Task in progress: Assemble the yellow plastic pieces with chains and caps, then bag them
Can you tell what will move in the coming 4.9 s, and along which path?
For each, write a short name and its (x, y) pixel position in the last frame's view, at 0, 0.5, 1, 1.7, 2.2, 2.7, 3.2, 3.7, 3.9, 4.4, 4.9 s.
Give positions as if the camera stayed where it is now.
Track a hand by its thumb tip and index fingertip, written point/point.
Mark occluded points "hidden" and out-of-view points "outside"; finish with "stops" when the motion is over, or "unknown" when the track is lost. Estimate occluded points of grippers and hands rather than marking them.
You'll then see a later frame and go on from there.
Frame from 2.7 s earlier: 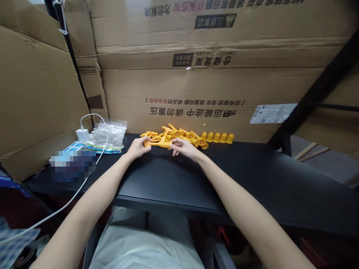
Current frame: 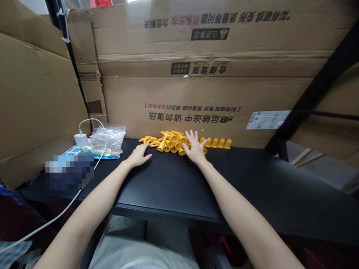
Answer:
yellow plastic cap: (203, 140) (203, 140) (208, 139) (205, 128) (184, 131) (178, 134) (176, 140) (169, 146) (168, 148) (165, 150) (165, 149)
yellow T-handle corkscrew: hidden hidden hidden (142, 142) (140, 145) (136, 145) (136, 151) (137, 150) (136, 149) (142, 147) (142, 147)
left hand: (151, 155)/(151, 145) (151, 156)/(152, 151) (143, 152)/(143, 143) (141, 149)/(143, 149) (139, 149)/(142, 147) (136, 153)/(140, 149) (134, 151)/(133, 149) (137, 154)/(135, 148) (132, 151)/(132, 147) (137, 151)/(142, 148) (138, 151)/(142, 148)
right hand: (184, 143)/(185, 132) (204, 141)/(200, 141) (207, 139)/(204, 137) (199, 134)/(200, 128) (181, 140)/(179, 134) (174, 144)/(172, 137) (173, 143)/(171, 136) (171, 147)/(171, 141) (169, 150)/(170, 144) (166, 154)/(167, 147) (166, 154)/(167, 146)

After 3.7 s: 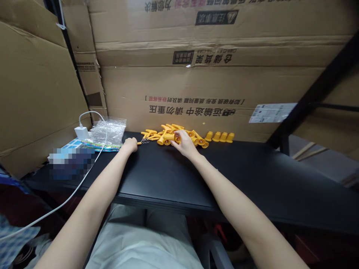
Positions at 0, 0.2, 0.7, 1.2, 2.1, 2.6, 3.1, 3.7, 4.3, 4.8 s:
yellow T-handle corkscrew: (137, 143) (136, 142) (142, 140) (142, 140) (148, 140) stops
left hand: (137, 147)/(135, 142) (132, 144)/(133, 140) (138, 144)/(142, 141) (138, 144)/(142, 141) (148, 143)/(151, 139) (148, 143)/(150, 139) (148, 142)/(150, 137) (152, 141)/(150, 138) stops
right hand: (171, 140)/(171, 134) (169, 143)/(170, 137) (166, 147)/(167, 140) (166, 147)/(167, 139) (168, 139)/(169, 146) (168, 140)/(168, 141) (167, 140)/(167, 135) (167, 139)/(168, 139) (166, 142)/(168, 138) (168, 140)/(172, 142)

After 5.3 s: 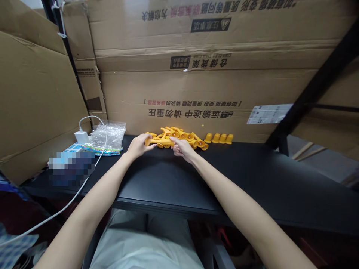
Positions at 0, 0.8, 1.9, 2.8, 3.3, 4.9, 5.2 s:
yellow plastic cap: (166, 142) (165, 140) (166, 139) (187, 129) (178, 132) hidden hidden
yellow T-handle corkscrew: (150, 141) (149, 141) (151, 139) (178, 120) (169, 128) hidden hidden
yellow plastic cap: (208, 137) (208, 137) (208, 137) (208, 137) (208, 137) (218, 132) (207, 124)
left hand: (155, 145)/(151, 139) (154, 145)/(150, 140) (158, 148)/(153, 134) (155, 151)/(153, 149) (149, 149)/(149, 146) (138, 142)/(139, 141) (138, 148)/(141, 145)
right hand: (168, 136)/(175, 146) (166, 144)/(168, 140) (169, 135)/(167, 139) (186, 132)/(186, 125) (177, 137)/(176, 126) (213, 135)/(213, 134) unknown

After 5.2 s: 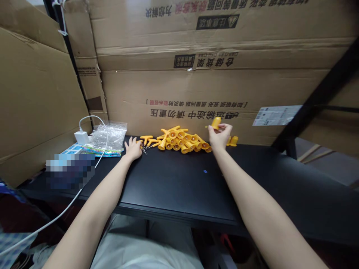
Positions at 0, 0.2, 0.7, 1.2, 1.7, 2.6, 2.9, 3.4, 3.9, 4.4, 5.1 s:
yellow plastic cap: (212, 125) (204, 119) (170, 145) (166, 148) (166, 148) (166, 146) stops
yellow T-handle corkscrew: (139, 144) (138, 146) (140, 145) (142, 146) (141, 147) (149, 145) stops
left hand: (139, 149)/(142, 146) (139, 149)/(140, 145) (137, 147)/(141, 143) (139, 148)/(144, 144) (139, 148)/(144, 144) (149, 148)/(150, 144) (150, 149)/(151, 145) stops

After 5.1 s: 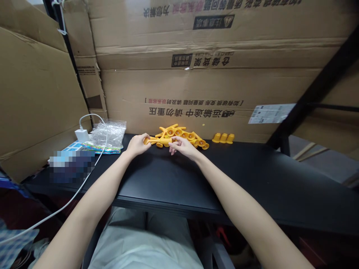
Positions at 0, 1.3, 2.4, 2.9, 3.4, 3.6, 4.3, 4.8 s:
yellow plastic cap: (165, 141) (165, 140) (164, 141) (165, 140) (166, 140) (166, 140) (174, 124) (173, 127)
yellow T-handle corkscrew: (149, 141) (149, 139) (149, 141) (149, 141) (150, 140) (150, 140) (163, 119) (165, 126)
left hand: (150, 143)/(150, 140) (151, 142)/(150, 138) (153, 142)/(150, 140) (154, 143)/(151, 140) (154, 143)/(151, 139) (154, 143)/(151, 138) (145, 146)/(146, 138) (143, 144)/(144, 144)
right hand: (167, 144)/(169, 142) (167, 137)/(171, 147) (167, 139)/(166, 140) (167, 138)/(167, 142) (169, 136)/(169, 143) (169, 136)/(167, 141) (171, 125)/(173, 121) (171, 129)/(170, 126)

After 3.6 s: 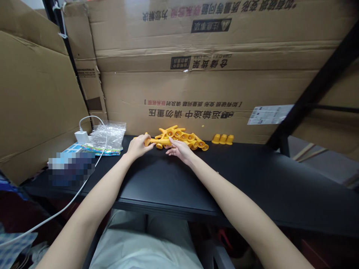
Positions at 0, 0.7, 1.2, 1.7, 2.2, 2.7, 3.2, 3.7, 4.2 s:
yellow plastic cap: (165, 141) (173, 125) (172, 129) (176, 129) hidden hidden hidden hidden hidden
yellow T-handle corkscrew: (150, 141) (163, 120) (165, 127) (168, 127) hidden hidden hidden hidden hidden
yellow plastic cap: (216, 139) (216, 139) (216, 139) (216, 139) (217, 139) (216, 138) (207, 119) (169, 144) (164, 144)
yellow T-handle corkscrew: hidden (140, 138) (140, 138) (139, 139) (136, 146) (135, 148) (142, 143) (142, 143) (148, 144)
left hand: (154, 144)/(150, 140) (145, 148)/(146, 140) (143, 146)/(143, 146) (138, 148)/(141, 147) (136, 148)/(140, 145) (132, 147)/(135, 145) (143, 145)/(144, 142) (144, 145)/(144, 143) (151, 147)/(151, 143)
right hand: (169, 138)/(166, 143) (170, 127)/(172, 122) (171, 131)/(170, 127) (175, 127)/(176, 120) (221, 138)/(218, 134) (212, 144)/(212, 140) (202, 124)/(209, 119) (172, 148)/(169, 143) (168, 148)/(164, 142)

